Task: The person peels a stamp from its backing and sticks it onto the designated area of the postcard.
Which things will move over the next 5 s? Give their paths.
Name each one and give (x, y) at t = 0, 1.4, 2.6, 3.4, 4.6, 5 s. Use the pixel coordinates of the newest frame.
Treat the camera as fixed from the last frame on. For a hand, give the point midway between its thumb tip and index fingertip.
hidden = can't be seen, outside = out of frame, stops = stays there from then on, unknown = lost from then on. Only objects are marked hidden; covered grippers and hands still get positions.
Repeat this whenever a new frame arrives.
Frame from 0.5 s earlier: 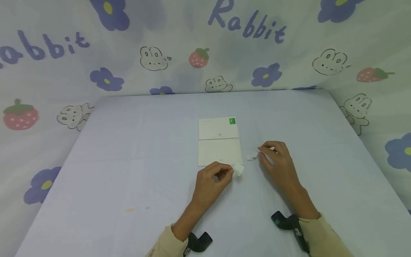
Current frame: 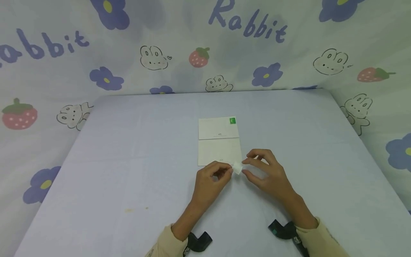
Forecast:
small green postage stamp: (237, 168) (241, 163) (246, 150) (239, 144) (235, 143) (234, 143)
left hand: (226, 171) (219, 165) (195, 154) stops
right hand: (238, 168) (239, 165) (244, 151) (236, 144) (232, 142) (232, 140)

